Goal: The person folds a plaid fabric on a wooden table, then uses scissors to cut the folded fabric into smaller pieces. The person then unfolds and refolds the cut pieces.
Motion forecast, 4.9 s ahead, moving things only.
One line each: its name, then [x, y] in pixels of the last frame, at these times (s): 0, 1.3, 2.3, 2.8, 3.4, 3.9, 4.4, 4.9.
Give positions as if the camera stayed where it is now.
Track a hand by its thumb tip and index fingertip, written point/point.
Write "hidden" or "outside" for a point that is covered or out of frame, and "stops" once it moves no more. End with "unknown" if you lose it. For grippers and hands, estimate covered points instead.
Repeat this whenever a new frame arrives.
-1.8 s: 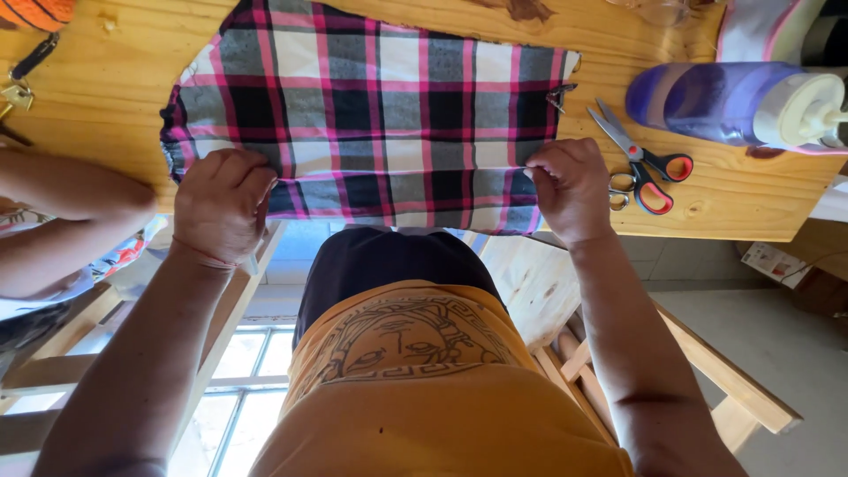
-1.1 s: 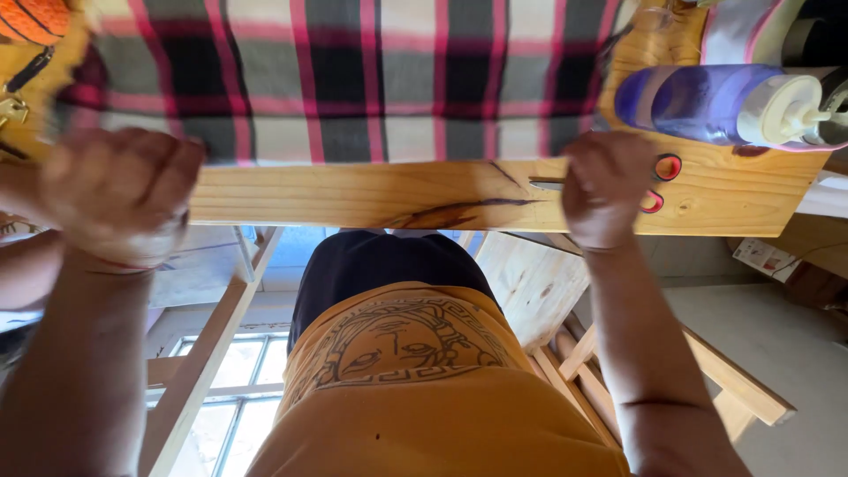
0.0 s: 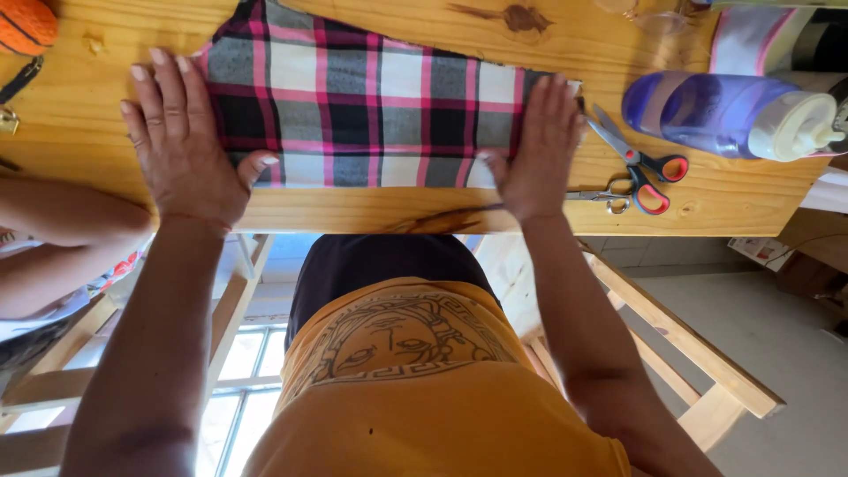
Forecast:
pink plaid fabric sleeve piece: [364, 113] [331, 111] [371, 99] [371, 99] [386, 97] [419, 96] [445, 110] [455, 113]
left hand: [273, 157]/[179, 60] [274, 147]/[206, 58] [384, 5]/outside [212, 92]/[153, 12] [245, 146]/[219, 147] [454, 231]/[443, 199] [445, 213]/[412, 181] [435, 243]/[436, 179]
right hand: [486, 153]/[546, 83] [446, 153]/[490, 74] outside outside [323, 218]/[309, 135] [376, 153]/[383, 130] [516, 165]/[526, 147] [543, 162]/[555, 141]

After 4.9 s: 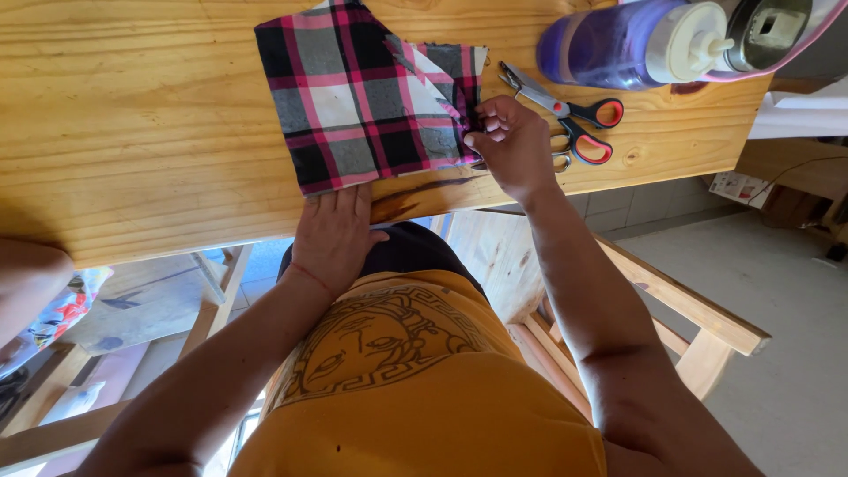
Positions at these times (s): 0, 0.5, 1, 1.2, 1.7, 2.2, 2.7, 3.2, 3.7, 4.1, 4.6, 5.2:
pink plaid fabric sleeve piece: [371, 103] [379, 107] [366, 106] [356, 104] [374, 100] [370, 98] [348, 92] [344, 91] [162, 137] stops
pink plaid fabric piece: hidden hidden hidden hidden hidden hidden hidden outside outside [116, 5] [126, 10] outside
left hand: [383, 239]/[366, 174] [379, 249]/[362, 180] [376, 246]/[348, 174] [365, 241]/[337, 174] [327, 123]/[317, 89] [354, 131]/[321, 63] [351, 132]/[319, 61] [368, 152]/[301, 53] [190, 77]/[162, 47] [128, 94]/[145, 97] [156, 86]/[124, 45] outside
right hand: [469, 139]/[476, 115] [476, 147]/[484, 121] [464, 147]/[475, 123] [457, 141]/[470, 121] [317, 140]/[304, 111] [411, 116]/[462, 52] [355, 111]/[372, 35] outside [237, 174]/[209, 127] outside outside outside

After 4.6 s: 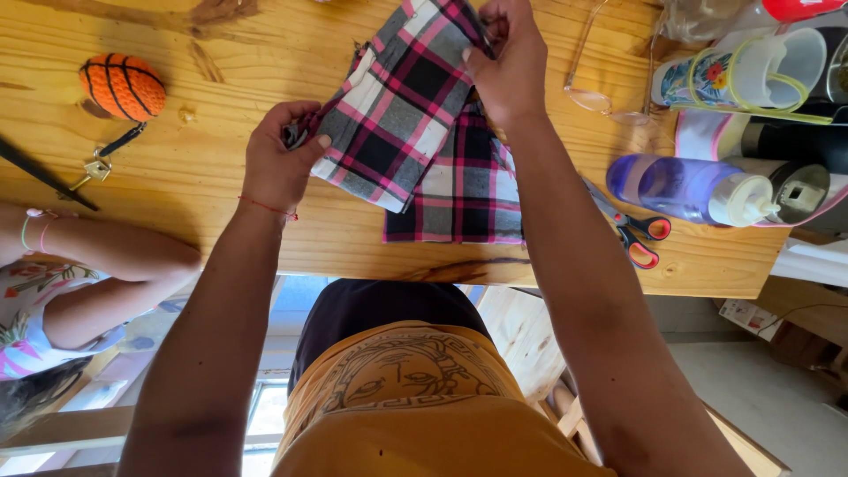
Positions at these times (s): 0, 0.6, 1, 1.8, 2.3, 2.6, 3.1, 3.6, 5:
pink plaid fabric piece: [398, 106] [510, 48] [465, 49] [489, 56] [527, 75] [584, 134] [462, 146] [457, 161] [451, 166]
left hand: [329, 140]/[318, 108] [376, 98]/[404, 47] [425, 176]/[444, 139] [400, 110]/[441, 88] [495, 46]/[493, 69] [513, 129]/[498, 133] [444, 229]/[467, 203] [412, 200]/[395, 199] [411, 204]/[401, 209]
right hand: [469, 52]/[481, 21] [590, 47]/[594, 35] [441, 115]/[478, 52] [437, 125]/[442, 81] [474, 99]/[492, 105] [537, 78]/[528, 39] [522, 185]/[532, 167] [476, 209]/[494, 211] [467, 216]/[484, 213]

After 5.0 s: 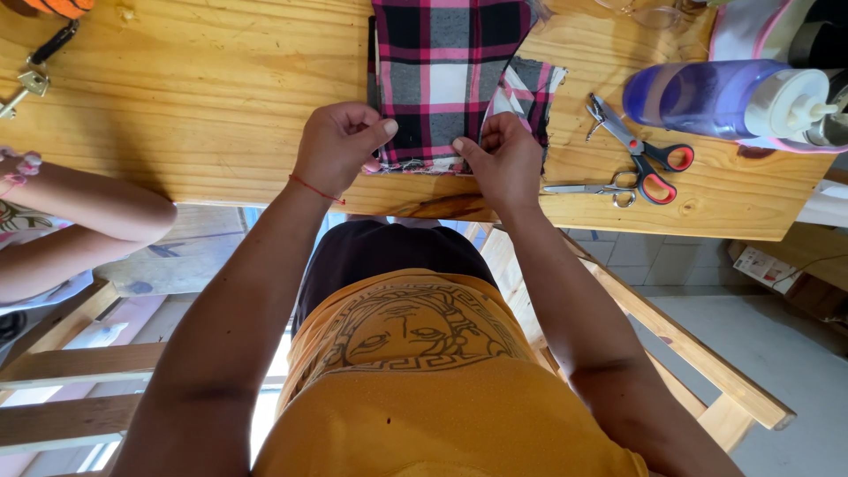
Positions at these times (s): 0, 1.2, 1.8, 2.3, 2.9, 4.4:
left hand: [394, 125]/[385, 132] [396, 133]/[384, 134] [390, 138]/[366, 115] [425, 141]/[439, 109] [432, 168]/[448, 97] [430, 182]/[458, 119]
right hand: [461, 142]/[480, 138] [490, 73]/[509, 76] [469, 106]/[498, 87] [468, 129]/[467, 123] [464, 146]/[465, 135] [518, 156]/[509, 151]

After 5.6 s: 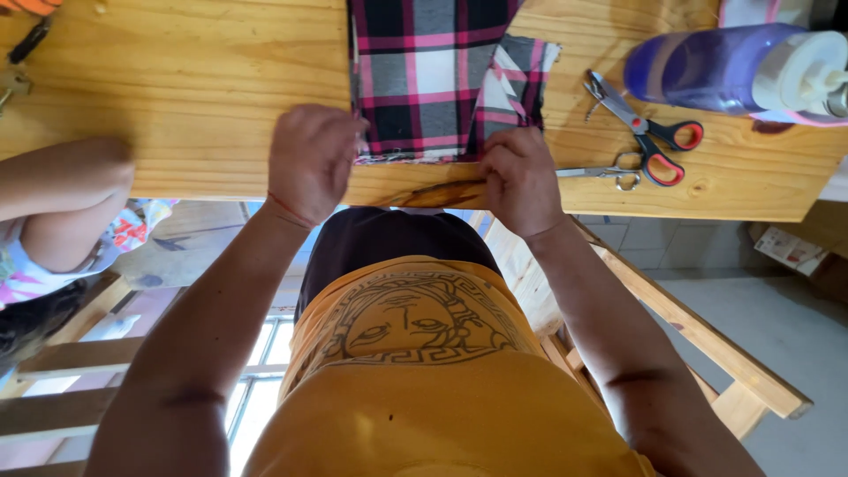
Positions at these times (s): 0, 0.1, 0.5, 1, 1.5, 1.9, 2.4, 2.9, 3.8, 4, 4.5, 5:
pink plaid fabric piece: [424, 73] [426, 77] [426, 73] [428, 71] [425, 62] [426, 58] [424, 67] [423, 70] [419, 77] [421, 84] [419, 93] [417, 96]
scissors with black and red handles: [640, 126] [640, 126] [640, 126] [640, 126] [640, 126] [640, 126] [642, 127] [644, 124] [553, 262] [520, 259] [492, 232] [487, 212]
left hand: [360, 145]/[367, 130] [324, 124]/[335, 112] [332, 128]/[357, 128] [369, 139]/[384, 140] [453, 193]/[475, 107] [450, 204]/[483, 121] [450, 207]/[483, 123] [448, 207]/[485, 129] [452, 211]/[480, 120] [455, 219]/[479, 131] [461, 221]/[477, 167] [462, 222]/[477, 166]
right hand: [489, 163]/[482, 171] [484, 155]/[469, 159] [465, 149]/[442, 151] [467, 139]/[442, 141] [608, 169]/[600, 153] [639, 190]/[624, 166] [666, 163]/[663, 147] [659, 160]/[681, 119] [546, 294]/[544, 271] [516, 289]/[507, 279] [484, 263]/[475, 254] [474, 240]/[468, 234]

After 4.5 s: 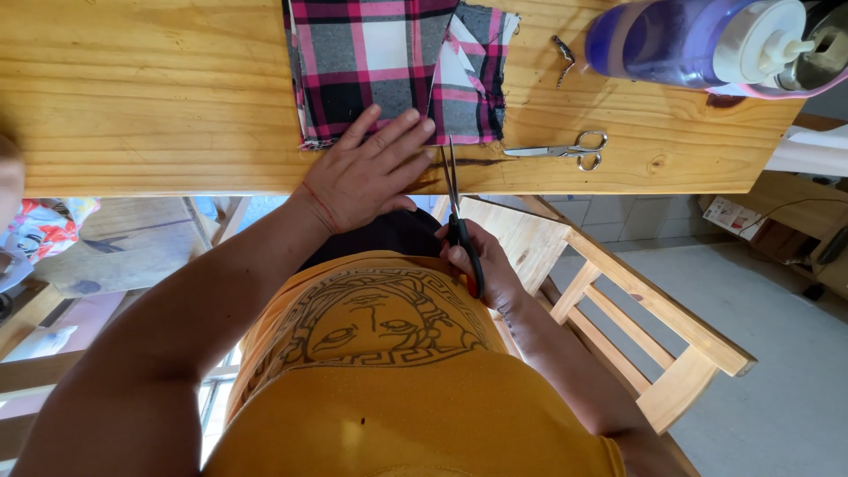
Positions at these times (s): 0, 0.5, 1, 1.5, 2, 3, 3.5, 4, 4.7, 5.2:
scissors with black and red handles: [456, 216] [450, 195] [450, 189] [449, 185] [449, 183] [450, 182] [451, 174] [449, 175] [449, 169] [450, 161]
left hand: [423, 207]/[436, 148] [424, 207]/[436, 147] [422, 208]/[437, 146] [421, 206]/[437, 146] [421, 206]/[437, 146] [421, 199]/[440, 145] [420, 198]/[441, 145] [420, 197]/[440, 145] [419, 194]/[441, 144] [420, 190]/[441, 146]
right hand: [449, 249]/[439, 239] [437, 226]/[432, 220] [436, 217]/[432, 215] [436, 217]/[431, 213] [439, 213]/[430, 209] [438, 211]/[435, 212] [435, 207]/[435, 205] [433, 205]/[433, 207] [432, 199]/[432, 202] [434, 192]/[434, 195]

